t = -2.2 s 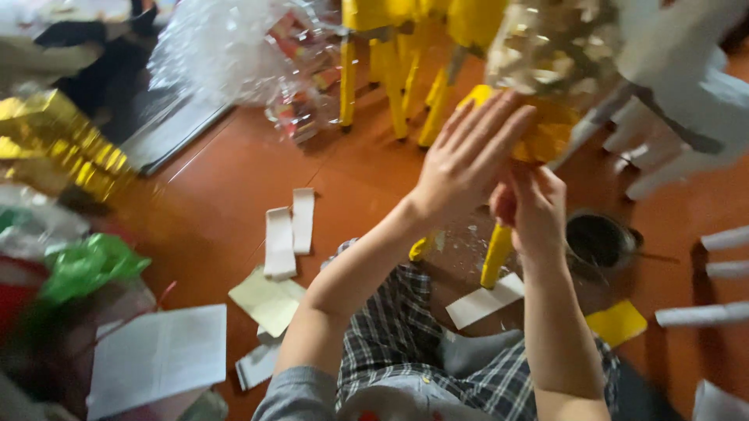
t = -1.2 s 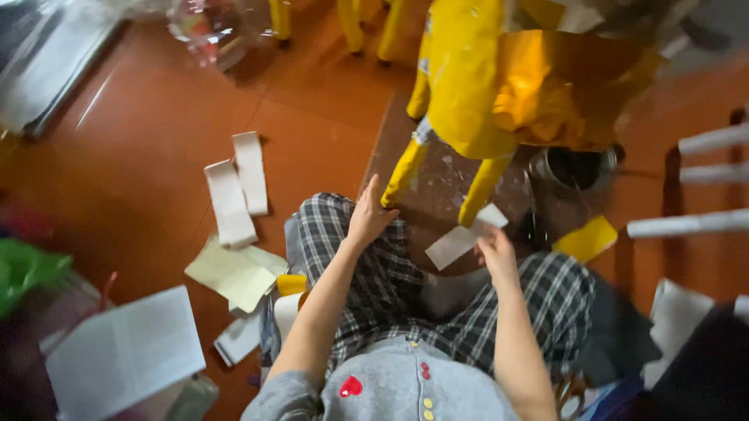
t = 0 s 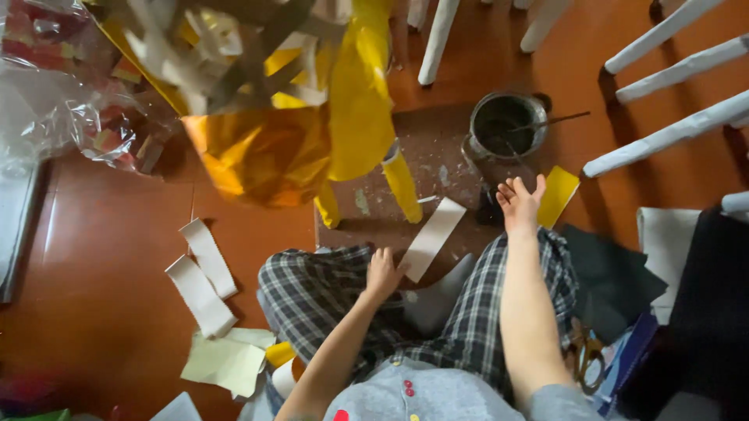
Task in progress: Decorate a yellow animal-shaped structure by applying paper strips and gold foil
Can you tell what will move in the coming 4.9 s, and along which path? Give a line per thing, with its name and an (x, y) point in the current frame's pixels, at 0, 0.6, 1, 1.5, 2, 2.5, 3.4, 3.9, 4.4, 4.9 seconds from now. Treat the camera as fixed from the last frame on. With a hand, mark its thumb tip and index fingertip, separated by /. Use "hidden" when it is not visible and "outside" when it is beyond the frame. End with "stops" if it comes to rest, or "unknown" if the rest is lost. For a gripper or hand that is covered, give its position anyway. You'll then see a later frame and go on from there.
white-backed yellow paper strip: (432, 240) (435, 241) (395, 246) (375, 241) (364, 199) (373, 227) (373, 221) (377, 245) (376, 253) (376, 254)
thin dark glue brush: (518, 161) (498, 161) (498, 170) (472, 215) (399, 252) (378, 221) (386, 287) (375, 239) (382, 238) (404, 245)
left hand: (407, 265)/(392, 253) (405, 264)/(403, 246) (377, 260)/(372, 250) (375, 256)/(371, 242) (365, 213)/(361, 196) (379, 253)/(377, 245) (369, 243)/(372, 241) (381, 269)/(383, 262) (379, 278)/(383, 272) (380, 278)/(383, 271)
right hand: (517, 178)/(538, 174) (498, 167)/(494, 172) (508, 186)/(506, 175) (481, 249)/(471, 239) (420, 278)/(417, 271) (397, 246)/(388, 230) (402, 307)/(398, 299) (395, 265)/(387, 250) (398, 265)/(387, 247) (415, 255)/(410, 243)

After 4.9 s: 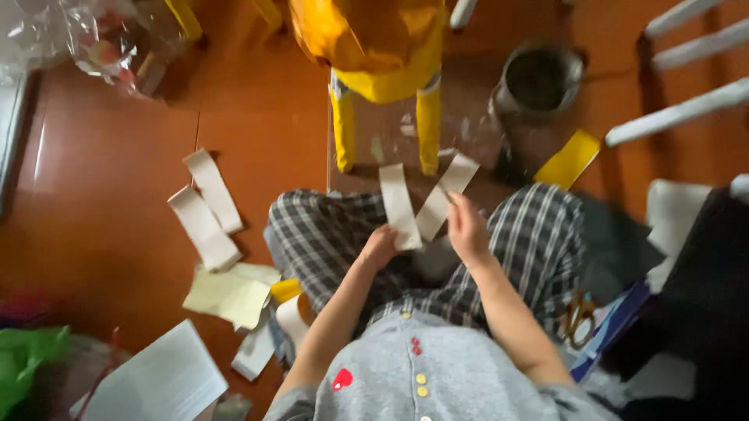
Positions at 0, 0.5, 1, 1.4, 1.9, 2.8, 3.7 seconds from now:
yellow paper animal figure with woven head and gold foil snout: (384, 58) (384, 58) (384, 58) outside (376, 16) (370, 36) (367, 26)
white-backed yellow paper strip: (399, 207) (405, 200) (366, 132) (420, 1) outside outside outside
thin dark glue brush: (445, 193) (558, 130) stops
left hand: (400, 232)/(402, 225) (399, 205)/(401, 183) (331, 165)/(327, 136) (350, 6)/outside outside outside outside
right hand: (453, 206)/(450, 192) (484, 156)/(477, 159) (448, 117)/(399, 104) outside outside outside outside

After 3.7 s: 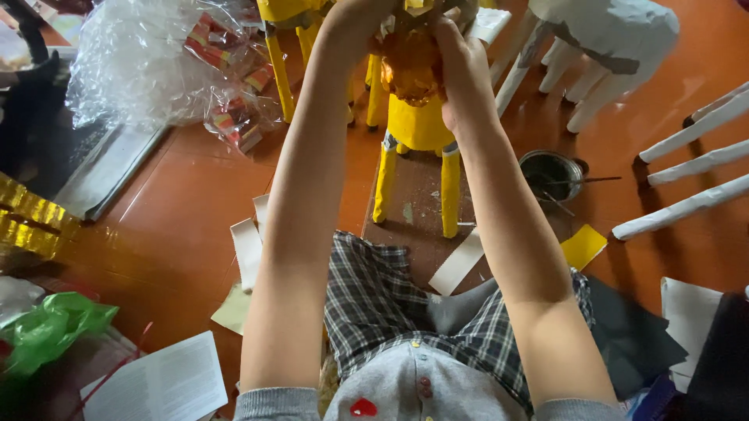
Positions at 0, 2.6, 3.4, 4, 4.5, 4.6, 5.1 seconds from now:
white-backed yellow paper strip: (458, 263) (458, 263) (458, 263) (435, 263) (415, 206) (417, 220) (426, 243)
thin dark glue brush: (558, 205) hidden hidden (532, 203) (517, 216) (486, 247) (429, 219)
left hand: outside (416, 268)/(408, 265) (420, 282)/(417, 283) (401, 266)/(406, 262) (406, 217)/(403, 196) (409, 237)/(407, 218) (418, 271)/(415, 257)
right hand: (437, 20)/(427, 22) (536, 214)/(559, 213) (511, 244)/(522, 236) (523, 234)/(525, 226) (513, 255)/(507, 246) (498, 267)/(490, 260) (443, 248)/(437, 234)

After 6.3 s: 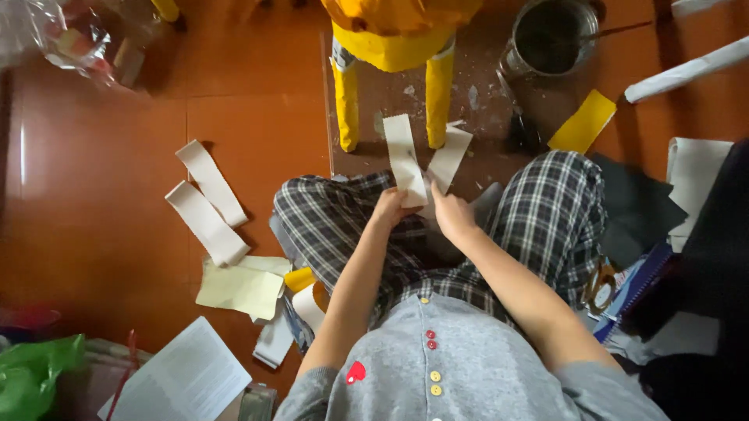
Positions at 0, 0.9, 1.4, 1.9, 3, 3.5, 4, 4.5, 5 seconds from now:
yellow paper animal figure with woven head and gold foil snout: (393, 35) (393, 35) (393, 35) (393, 35) (377, 67) (382, 76) (358, 76) (307, 103) (311, 75)
white-backed yellow paper strip: (405, 160) (405, 156) (434, 198) (395, 186) outside outside outside outside hidden
thin dark glue brush: (419, 167) (532, 70) (559, 100) (559, 100) (559, 100) (559, 100) hidden hidden hidden
left hand: (410, 187)/(411, 186) (399, 154)/(398, 131) (406, 168)/(412, 132) (343, 99)/(361, 40) outside outside outside outside outside
right hand: (442, 205)/(435, 183) (542, 104)/(538, 93) (473, 116)/(407, 127) (458, 50)/(407, 23) outside outside outside outside outside

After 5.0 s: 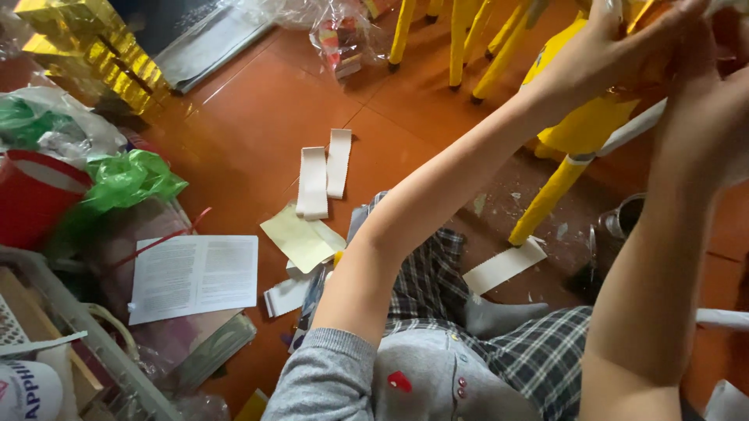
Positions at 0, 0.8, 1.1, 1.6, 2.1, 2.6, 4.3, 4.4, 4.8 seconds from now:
yellow paper animal figure with woven head and gold foil snout: (591, 105) (596, 100) (595, 111) (588, 99) (594, 92) (593, 96) (598, 109) (594, 108) (595, 82)
white-backed yellow paper strip: hidden hidden hidden outside outside hidden hidden hidden (718, 30)
left hand: (686, 11)/(677, 32) (685, 9)/outside (695, 3)/outside (636, 8)/outside (636, 7)/(660, 15) (625, 18)/(629, 31) outside/(599, 3) outside (547, 124)/(581, 97)
right hand: (694, 20)/(698, 26) (697, 2)/(705, 9) (708, 5)/(712, 16) outside outside outside (676, 5)/(700, 3) outside/(704, 9) (712, 84)/(689, 83)

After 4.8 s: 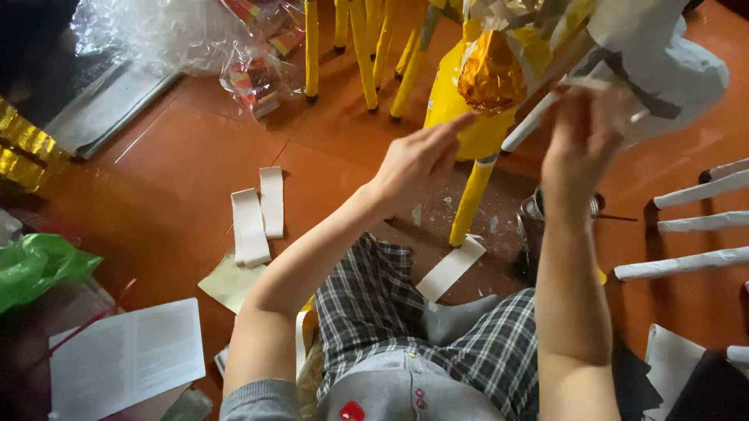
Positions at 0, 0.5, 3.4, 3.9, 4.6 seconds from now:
yellow paper animal figure with woven head and gold foil snout: (480, 99) (474, 97) (466, 94) (478, 99) (483, 113)
left hand: (450, 140)/(471, 114) (460, 136)/(472, 116) (486, 137)/(481, 117) (374, 226)/(375, 205) (361, 250)/(361, 247)
right hand: (566, 91)/(550, 92) (474, 122)/(484, 141) (570, 162)/(554, 121) (455, 244)/(455, 259) (417, 161)/(427, 165)

